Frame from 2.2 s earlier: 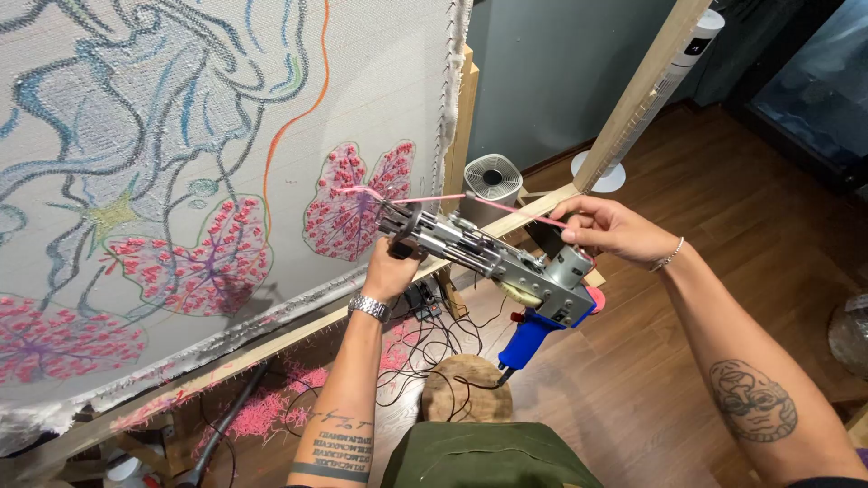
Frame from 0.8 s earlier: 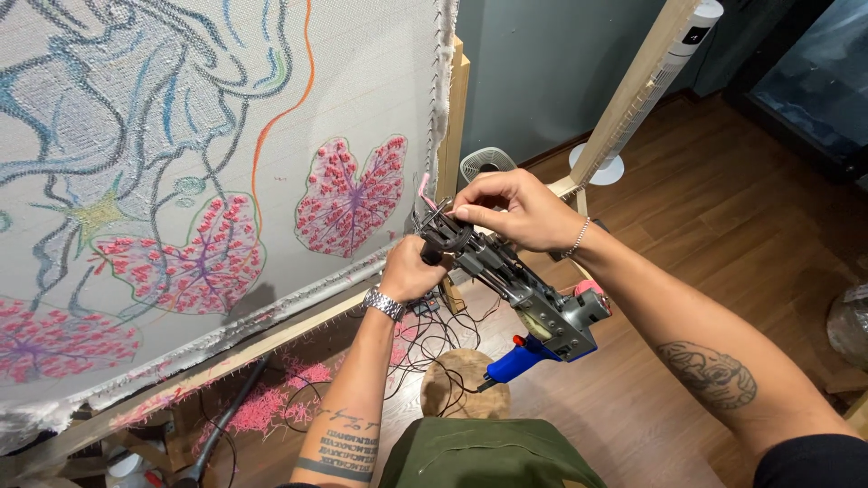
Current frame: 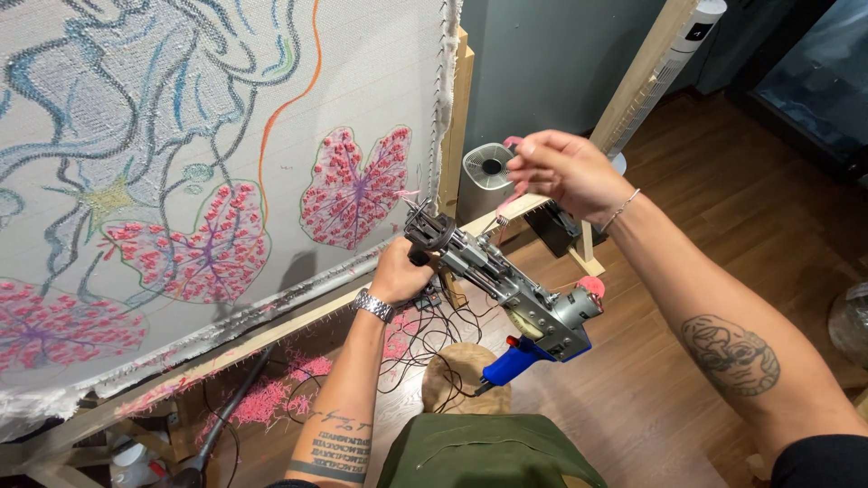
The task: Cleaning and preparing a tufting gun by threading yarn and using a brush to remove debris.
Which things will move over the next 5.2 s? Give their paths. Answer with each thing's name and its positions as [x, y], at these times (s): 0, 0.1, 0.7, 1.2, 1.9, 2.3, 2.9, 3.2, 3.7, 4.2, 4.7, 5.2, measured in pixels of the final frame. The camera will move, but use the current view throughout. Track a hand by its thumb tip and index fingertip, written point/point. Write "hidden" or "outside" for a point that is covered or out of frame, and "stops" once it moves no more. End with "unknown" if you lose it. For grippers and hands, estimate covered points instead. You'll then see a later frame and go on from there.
tufting gun with blue handle: [507, 287] [506, 290] [493, 299] [485, 312] [427, 307] [385, 255] [388, 235] [406, 242] [435, 266] [447, 267] stops
pink yarn strand: [511, 198] [500, 198] [528, 199] [391, 234] [484, 284] stops
left hand: [440, 261]/[444, 249] [436, 262]/[445, 249] [418, 275]/[433, 254] [425, 281]/[424, 274] [361, 296]/[365, 273] [317, 285]/[318, 288] [332, 265]/[336, 266] [341, 258]/[348, 264] [373, 273]/[368, 283] [380, 267]/[382, 265] [383, 265]/[381, 270] [384, 264]/[385, 260]
right hand: [526, 143]/[518, 150] [507, 169]/[497, 178] [540, 142]/[542, 150] [397, 225]/[396, 218] [330, 197]/[329, 163] [450, 183]/[431, 228] [449, 237]/[437, 246] [449, 283]/[447, 270] [489, 301]/[483, 273] [505, 299]/[496, 276] [514, 304]/[506, 281] [523, 311]/[504, 281]

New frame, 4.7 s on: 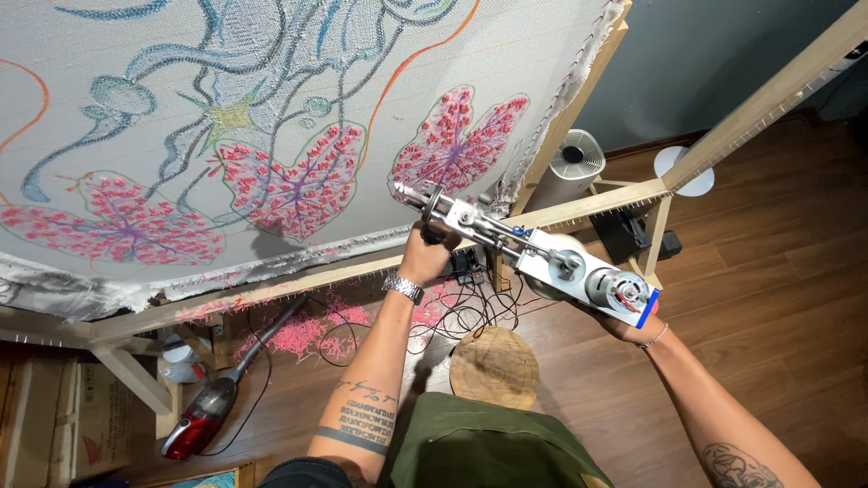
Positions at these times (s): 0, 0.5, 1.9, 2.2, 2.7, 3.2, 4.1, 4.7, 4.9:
tufting gun with blue handle: [526, 253] [532, 255] [535, 278] [541, 248] [486, 224] [539, 228] [788, 41] outside [686, 23]
pink yarn strand: [592, 285] [592, 285] [592, 285] [656, 273] [736, 258] [828, 234] [621, 312] stops
left hand: [458, 236]/[454, 240] [463, 235]/[463, 231] [473, 234]/[478, 230] [467, 229]/[466, 230] [434, 195]/[426, 197] [480, 233]/[479, 236] [712, 63]/[672, 96] outside [609, 60]/[577, 92]
right hand: [579, 306]/[577, 280] [592, 316]/[580, 281] [578, 333]/[572, 299] [575, 322]/[575, 295] [760, 266]/[760, 242] [856, 220]/outside [788, 114]/[747, 125] [747, 49]/[720, 68] [717, 85]/[700, 92]

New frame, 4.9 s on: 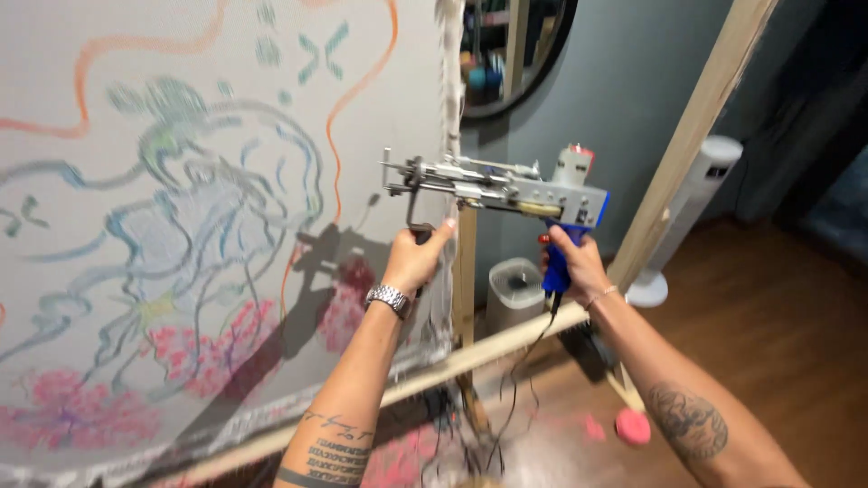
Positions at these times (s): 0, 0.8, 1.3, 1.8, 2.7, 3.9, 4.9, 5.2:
tufting gun with blue handle: [509, 192] outside outside outside outside outside outside outside
black power cord: [518, 386] [466, 429] outside outside outside outside outside outside
left hand: [452, 226]/[437, 249] outside outside outside outside outside outside outside
right hand: [554, 228]/[551, 232] [553, 405]/[563, 409] outside outside outside outside [372, 473]/[395, 471] outside

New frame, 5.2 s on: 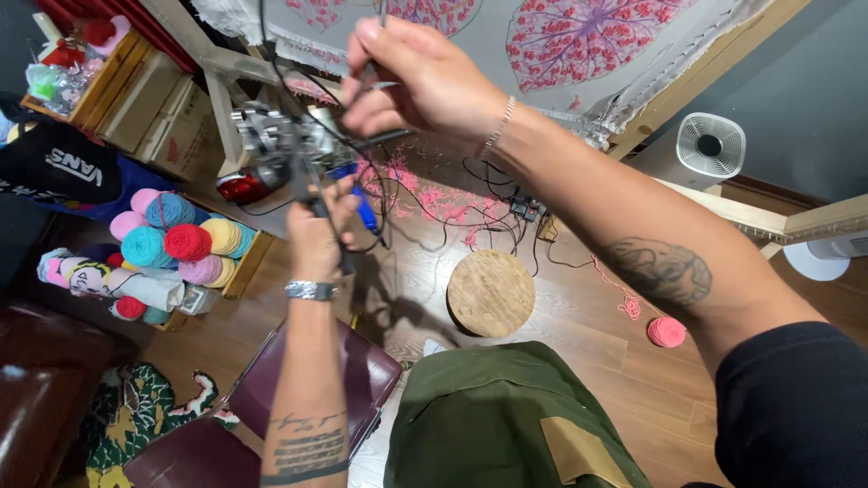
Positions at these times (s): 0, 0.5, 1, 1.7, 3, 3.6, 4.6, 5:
tufting gun with blue handle: [301, 149] [370, 122] [256, 76] [313, 146] [216, 81] [337, 145] [232, 103] [149, 77]
black power cord: [359, 156] [359, 151] [343, 208] [462, 267] [359, 216] [421, 248] [406, 219] [381, 210]
left hand: [351, 194]/[338, 191] [402, 165]/[391, 165] [283, 127]/[282, 144] [366, 192]/[339, 205] [302, 145]/[269, 171] [390, 202]/[381, 190] [289, 151]/[289, 176] [212, 135]/[215, 168]
right hand: [369, 26]/[358, 63] [430, 24]/[400, 53] [474, 269]/[466, 263] [364, 108]/[360, 143] [479, 179]/[478, 177] [343, 154]/[352, 169] [406, 267]/[403, 253] [400, 254]/[402, 248]

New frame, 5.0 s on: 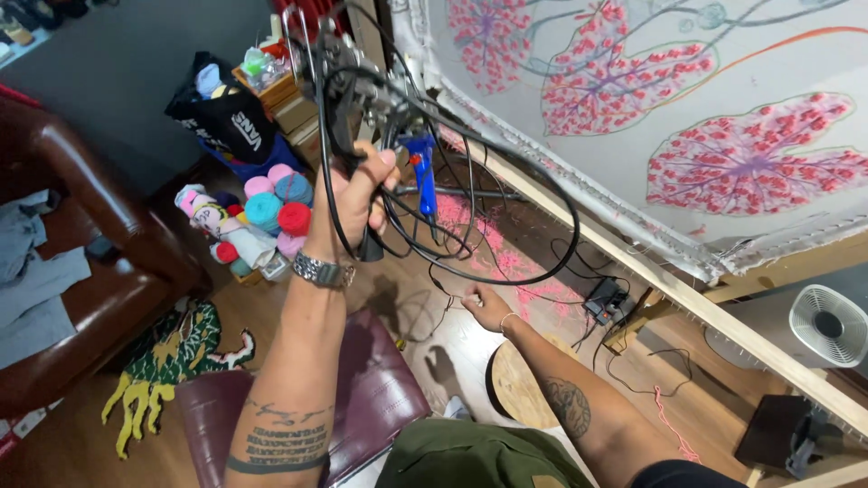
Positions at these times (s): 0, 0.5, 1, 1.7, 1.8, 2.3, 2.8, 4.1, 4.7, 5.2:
tufting gun with blue handle: [366, 102] [333, 61] [360, 108] [362, 145] [367, 150] [367, 210] [298, 354] [261, 387] [265, 380] [265, 380]
black power cord: [468, 258] [467, 265] [442, 260] [438, 264] [445, 265] [444, 288] [421, 320] [385, 397] [439, 296] [439, 296]
left hand: [385, 155]/[375, 179] [349, 107]/[339, 142] [365, 153]/[357, 167] [378, 178]/[372, 192] [383, 185]/[378, 200] [406, 253]/[371, 270] [366, 330]/[360, 343] [352, 428]/[359, 432] [346, 468]/[346, 476] outside
right hand: [460, 301]/[464, 297] [467, 294]/[468, 292] [547, 241]/[547, 231] [590, 292]/[585, 270] [554, 276]/[551, 257] [483, 208]/[446, 211] [442, 297]/[402, 297] [367, 355]/[365, 342] [342, 342]/[321, 321] outside

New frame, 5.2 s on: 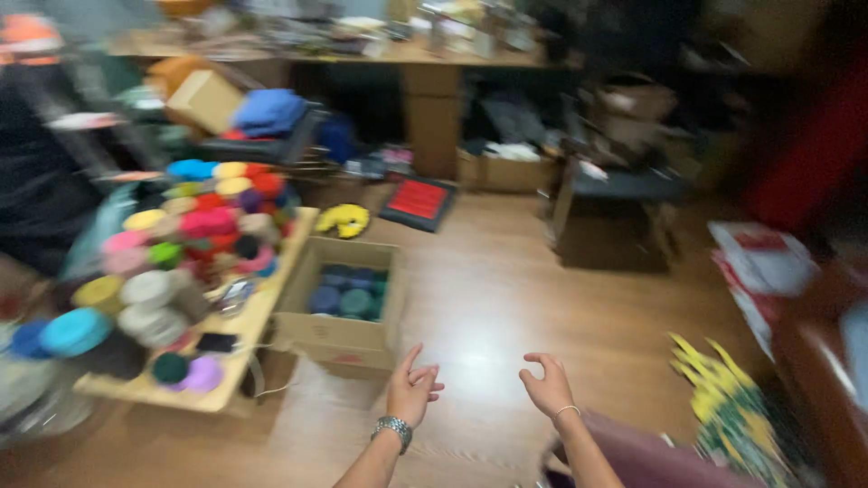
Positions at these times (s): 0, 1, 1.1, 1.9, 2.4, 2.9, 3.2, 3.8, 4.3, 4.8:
left hand: [435, 370]/[420, 345] [158, 328]/[179, 334] [178, 320]/[190, 319] [478, 166]/[478, 161] [755, 266]/[762, 268] outside outside outside unknown
right hand: [524, 371]/[528, 357] [303, 295]/[301, 298] [312, 289]/[310, 292] [574, 241]/[564, 242] outside/[846, 482] outside outside outside unknown

